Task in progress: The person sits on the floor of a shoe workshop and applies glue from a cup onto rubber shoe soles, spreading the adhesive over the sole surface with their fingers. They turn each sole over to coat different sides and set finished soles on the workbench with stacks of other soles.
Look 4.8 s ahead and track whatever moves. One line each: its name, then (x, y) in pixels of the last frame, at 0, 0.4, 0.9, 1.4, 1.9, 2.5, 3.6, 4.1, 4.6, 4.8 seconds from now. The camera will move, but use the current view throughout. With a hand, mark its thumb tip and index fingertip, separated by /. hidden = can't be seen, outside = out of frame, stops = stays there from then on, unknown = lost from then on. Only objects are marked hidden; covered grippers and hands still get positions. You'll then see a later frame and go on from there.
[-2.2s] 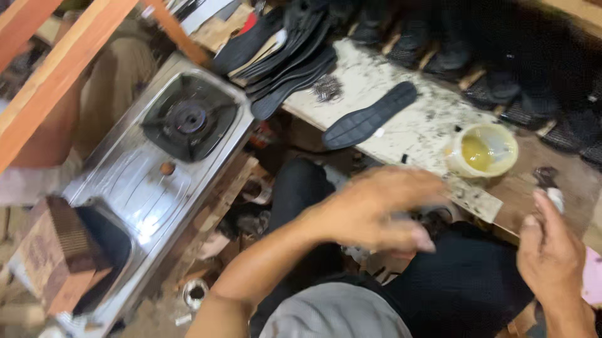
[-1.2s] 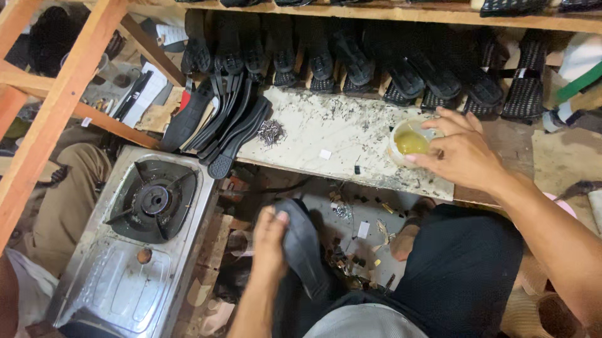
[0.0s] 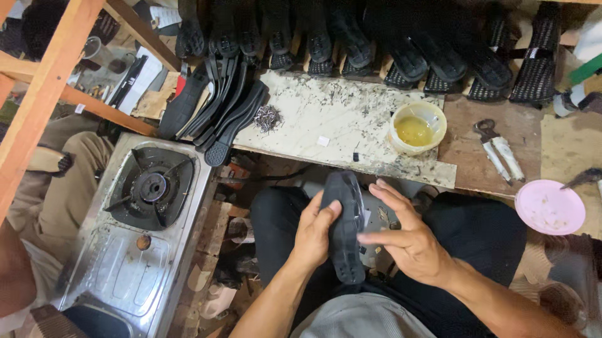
black rubber shoe sole: (344, 226) (356, 207) (347, 213) (340, 198) (329, 188) (323, 177) (345, 224) (356, 234) (363, 231) (355, 231)
left hand: (338, 205)/(346, 191) (352, 225)/(358, 201) (345, 224)/(353, 197) (338, 215)/(342, 188) (331, 214)/(338, 182) (346, 203)/(332, 171) (349, 237)/(355, 212) (356, 245)/(367, 216) (358, 249)/(371, 217) (355, 242)/(366, 206)
right hand: (384, 236)/(362, 231) (378, 221)/(374, 194) (383, 216)/(366, 212) (372, 244)/(363, 213) (377, 223)/(359, 224) (373, 209)/(371, 184) (405, 154)/(419, 141) (396, 204)/(374, 191) (397, 209)/(374, 199) (385, 213)/(363, 215)

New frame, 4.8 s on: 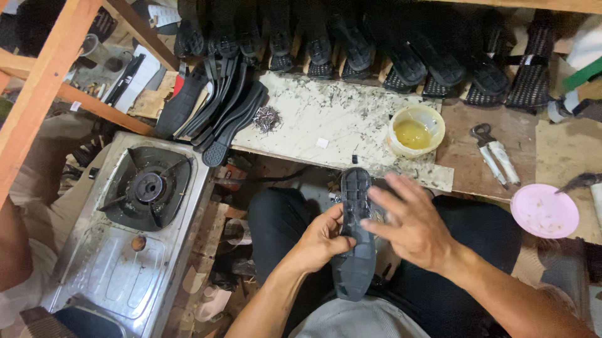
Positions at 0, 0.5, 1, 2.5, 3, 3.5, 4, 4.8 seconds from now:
black rubber shoe sole: (356, 234) (341, 222) (347, 221) (336, 223) (330, 225) (335, 228) (339, 227) (402, 194)
left hand: (354, 245)/(365, 209) (342, 243)/(343, 206) (347, 247)/(353, 205) (317, 216)/(340, 199) (285, 210)/(328, 190) (277, 213)/(339, 184) (283, 204)/(347, 182) (293, 216)/(312, 178)
right hand: (384, 216)/(362, 218) (409, 169)/(419, 152) (389, 206)/(377, 194) (385, 211)/(378, 164) (403, 161)/(419, 150) (372, 215)/(363, 193) (346, 238)/(340, 218) (408, 197)/(415, 156)

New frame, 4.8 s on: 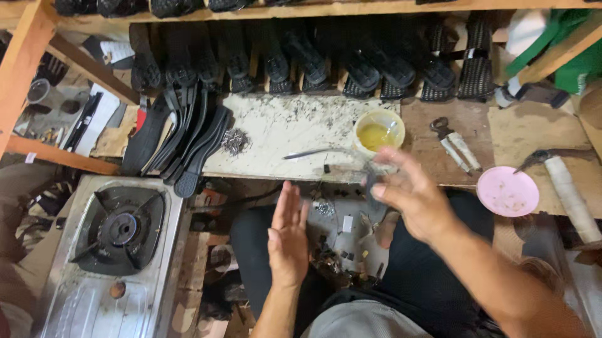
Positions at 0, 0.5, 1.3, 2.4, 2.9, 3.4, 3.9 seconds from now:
black rubber shoe sole: (374, 191) (467, 47) hidden (469, 60) stops
stack of black rubber soles: (192, 139) (192, 139) (192, 139) (188, 119) (173, 112) (240, 163) (276, 128)
left hand: (270, 230)/(285, 189) (262, 238)/(274, 213) (232, 160)/(214, 157) (211, 144)/(177, 108) (189, 119)/(163, 102) (247, 170)/(249, 164) (285, 123)/(268, 113)
right hand: (379, 193)/(380, 153) (462, 64)/(475, 16) (398, 199)/(407, 173) (391, 209)/(394, 182) (391, 212)/(393, 185) (391, 210)/(390, 184) (391, 211)/(389, 181)

